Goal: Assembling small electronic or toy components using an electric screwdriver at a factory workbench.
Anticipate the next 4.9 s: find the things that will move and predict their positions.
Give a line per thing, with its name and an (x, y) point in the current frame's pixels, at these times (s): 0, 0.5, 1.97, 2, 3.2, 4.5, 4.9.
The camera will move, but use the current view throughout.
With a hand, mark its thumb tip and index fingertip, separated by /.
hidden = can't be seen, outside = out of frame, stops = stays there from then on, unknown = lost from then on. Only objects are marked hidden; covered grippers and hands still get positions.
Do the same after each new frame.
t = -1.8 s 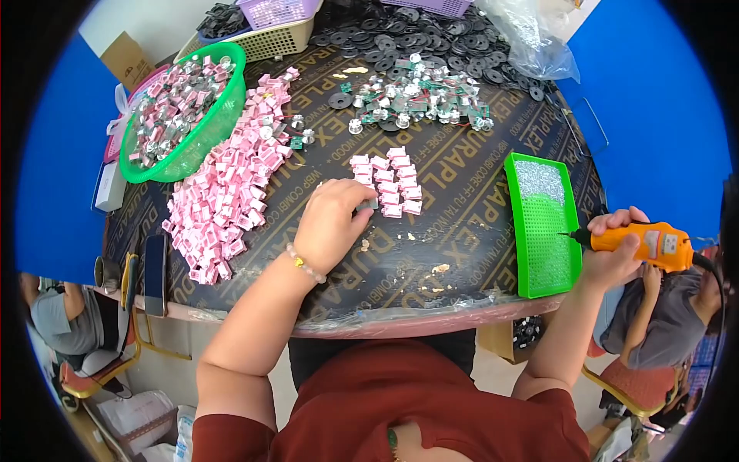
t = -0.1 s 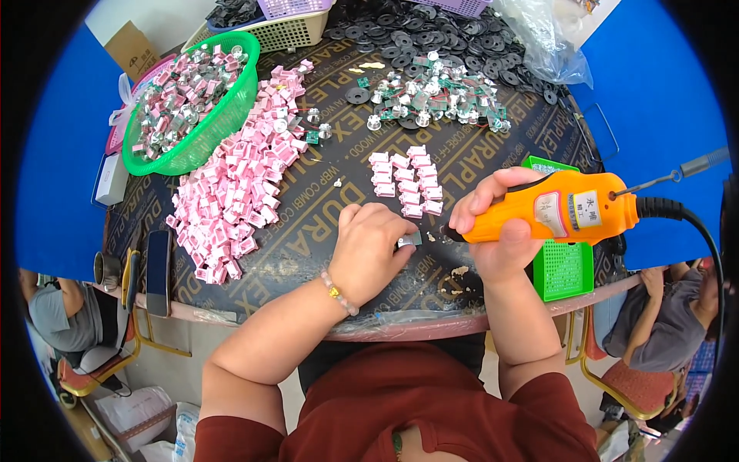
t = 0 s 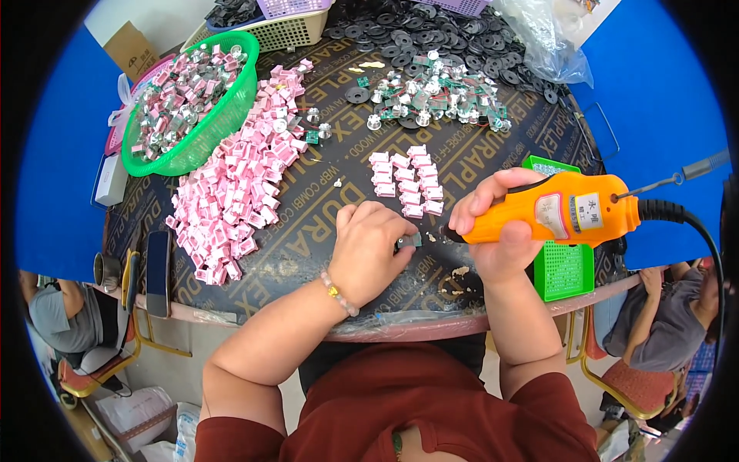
orange electric screwdriver: (551, 211) (535, 208) (521, 171) (544, 175) (644, 215) (535, 224) (513, 221)
small green circuit board with reflector: (410, 240) (409, 241) (415, 238) (416, 239) (419, 245) (423, 250) hidden
left hand: (408, 249)/(412, 235) (406, 250)/(410, 235) (411, 250)/(414, 228) (409, 251)/(412, 231) (413, 255)/(419, 235) (420, 258)/(419, 246) (424, 258)/(418, 248)
right hand: (516, 232)/(505, 169) (497, 232)/(487, 167) (479, 201)/(469, 160) (504, 200)/(487, 156) (627, 202)/(629, 197) (479, 254)/(471, 195) (436, 253)/(451, 210)

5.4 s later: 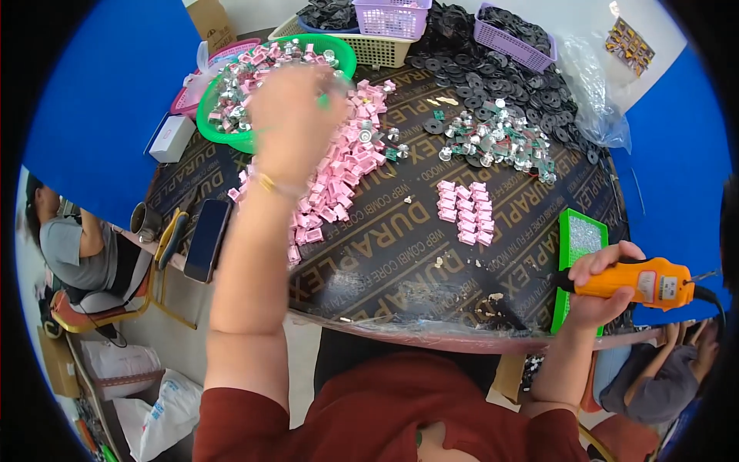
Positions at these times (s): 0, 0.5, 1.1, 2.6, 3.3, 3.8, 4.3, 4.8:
orange electric screwdriver: (635, 283) (627, 289) (637, 297) (656, 279) (651, 281) (657, 300) (588, 237) (576, 245)
small green circuit board with reflector: (393, 135) (408, 147) (432, 167) hidden (457, 257) (460, 264) stops
left hand: (351, 103)/(343, 90) (403, 122)/(403, 116) (430, 165)/(438, 162) (459, 245)/(464, 244) (452, 267)/(457, 263) (458, 270)/(461, 262) stops
right hand: (630, 298)/(625, 239) (622, 295)/(618, 257) (633, 307)/(632, 264) (648, 267)/(649, 259) (641, 268)/(642, 260) (652, 297)/(655, 267) (551, 250)/(545, 205) (547, 256)/(546, 206)

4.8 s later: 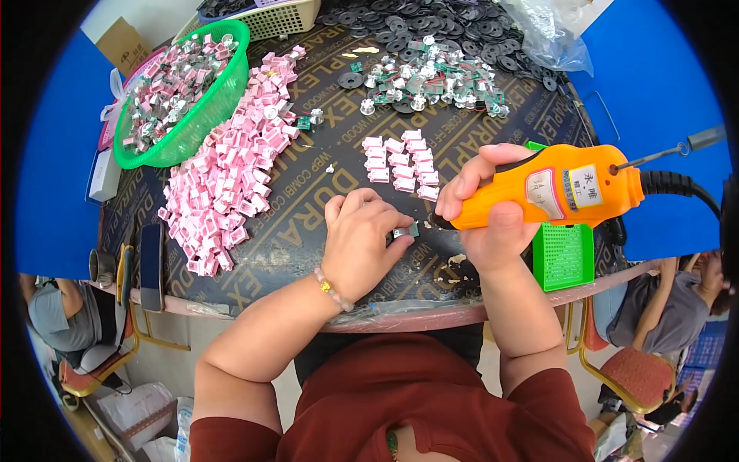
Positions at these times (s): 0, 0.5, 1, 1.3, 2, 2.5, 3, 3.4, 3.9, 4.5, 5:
orange electric screwdriver: (545, 191) (531, 186) (510, 171) (632, 200) (644, 218) (659, 237) (540, 213) (521, 216) (537, 217) (624, 258) (629, 256)
small green circuit board with reflector: (357, 68) (357, 68) (357, 68) (357, 68) (357, 68) (357, 68) (357, 68) (357, 68) (357, 68) (357, 68) (337, 189)
left hand: (405, 240)/(406, 225) (406, 241)/(406, 224) (410, 238)/(407, 224) (407, 245)/(410, 228) (406, 244)/(411, 223) (406, 244)/(409, 227) (410, 246)/(410, 229) (413, 248)/(412, 231) (412, 249)/(405, 236) (361, 101)/(354, 84) (321, 181)/(323, 163)
right hand: (502, 213)/(492, 142) (478, 212)/(474, 151) (444, 203)/(443, 161) (596, 201)/(587, 152) (630, 204)/(629, 197) (652, 226)/(647, 204) (495, 249)/(475, 178) (481, 246)/(463, 188) (509, 247)/(480, 189) (620, 275)/(608, 213) (627, 270)/(616, 215)

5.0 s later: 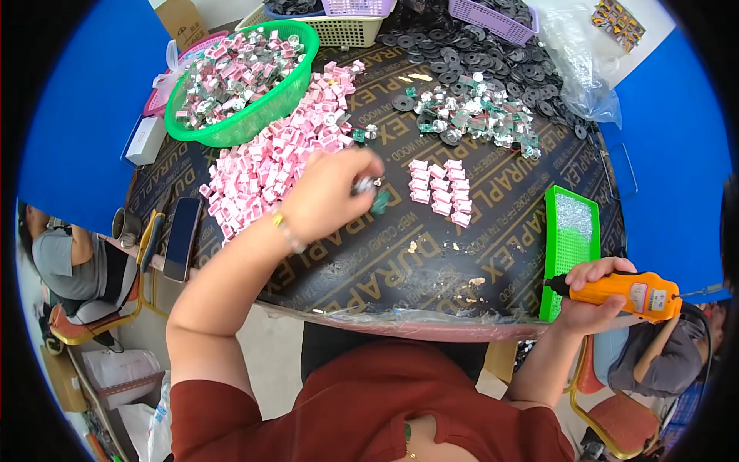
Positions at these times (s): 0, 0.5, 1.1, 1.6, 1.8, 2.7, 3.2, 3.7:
orange electric screwdriver: (626, 292) (629, 297) (635, 296) (636, 297) (635, 296) (651, 278) (643, 273) (651, 300)
small green circuit board with reflector: (379, 201) (365, 237) (413, 186) hidden hidden (410, 196) (415, 237) (424, 256)
left hand: (368, 192)/(372, 176) (357, 236)/(368, 226) (424, 203)/(415, 192) (422, 203)/(408, 193) (416, 211)/(409, 198) (412, 205)/(418, 190) (414, 243)/(420, 231) (425, 262)/(430, 249)
right hand: (622, 304)/(619, 257) (626, 311)/(622, 261) (634, 307)/(630, 262) (633, 305)/(630, 265) (633, 304)/(629, 264) (643, 270)/(644, 253) (632, 260)/(633, 250) (652, 305)/(651, 261)

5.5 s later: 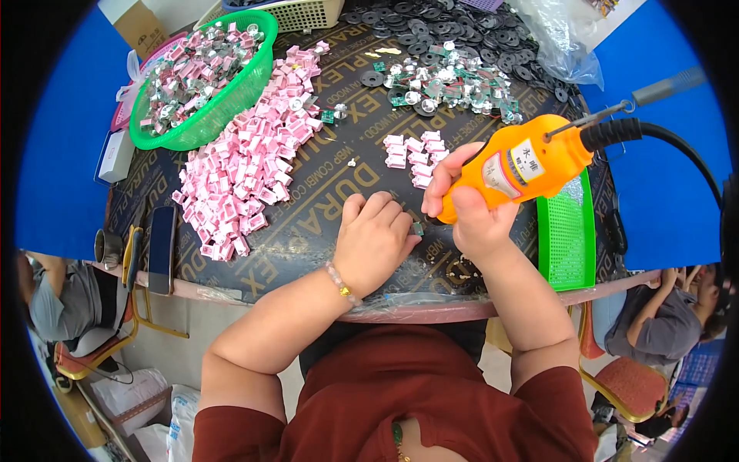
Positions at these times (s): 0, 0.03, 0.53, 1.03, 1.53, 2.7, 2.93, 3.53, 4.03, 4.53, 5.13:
orange electric screwdriver: (516, 167) (521, 168) (645, 230) (642, 244) (642, 240) (531, 231) (514, 220) (631, 271) (621, 265) (629, 274) (629, 278)
small green circuit board with reflector: (341, 111) (341, 111) (341, 111) (341, 111) (341, 111) (341, 111) (341, 111) (341, 111) (347, 159) (355, 218) (342, 184)
left hand: (413, 241)/(411, 223) (413, 241)/(411, 224) (414, 248)/(420, 225) (410, 245)/(418, 230) (409, 244)/(418, 230) (419, 251)/(420, 236) (421, 246)/(417, 236) (207, 67)/(198, 46) (353, 128)/(357, 120) (344, 177)/(332, 170) (331, 194)/(332, 188)
right hand: (457, 193)/(454, 157) (464, 192)/(459, 155) (628, 215)/(629, 208) (629, 229)/(629, 220) (628, 226)/(628, 217) (484, 254)/(474, 194) (437, 249)/(452, 203) (631, 289)/(621, 224) (617, 280)/(609, 227) (626, 287)/(619, 233) (623, 289)/(617, 239)

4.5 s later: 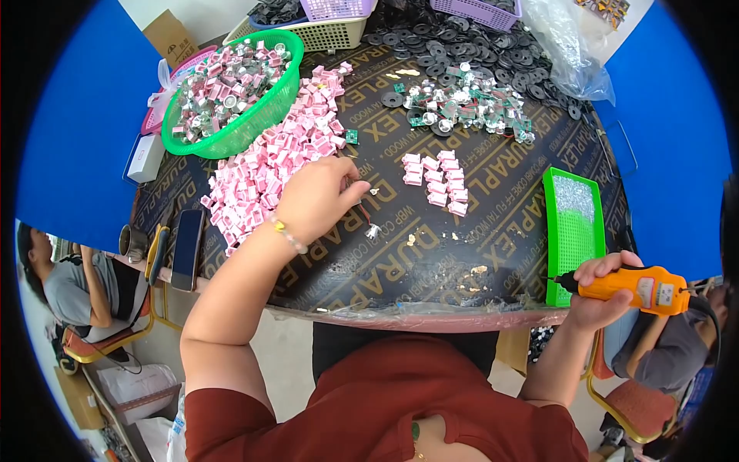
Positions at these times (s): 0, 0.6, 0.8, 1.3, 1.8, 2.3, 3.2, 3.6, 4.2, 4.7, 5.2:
orange electric screwdriver: (633, 288) (633, 291) (633, 291) (629, 288) (639, 288) (649, 253) (653, 287) (567, 224) (549, 211) (600, 228) (584, 243)
small green circuit board with reflector: (373, 231) (362, 199) (359, 189) (375, 162) (404, 146) (437, 251) (441, 253) (442, 253) (444, 252) stops
left hand: (364, 192)/(353, 186) (351, 208)/(352, 202) (349, 214)/(349, 205) (372, 171)/(373, 156) (405, 153)/(407, 139) (428, 260)/(442, 246) (437, 263)/(443, 247) (440, 261)/(441, 247) (441, 262)/(442, 248) (444, 264)/(445, 235) (445, 265)/(445, 253)
right hand: (629, 300)/(624, 247) (626, 302)/(621, 253) (626, 303)/(622, 252) (623, 297)/(619, 251) (634, 298)/(631, 251) (637, 241)/(639, 229) (644, 296)/(647, 239) (522, 247)/(521, 187) (497, 229)/(501, 187) (602, 247)/(563, 193) (573, 278)/(541, 204)

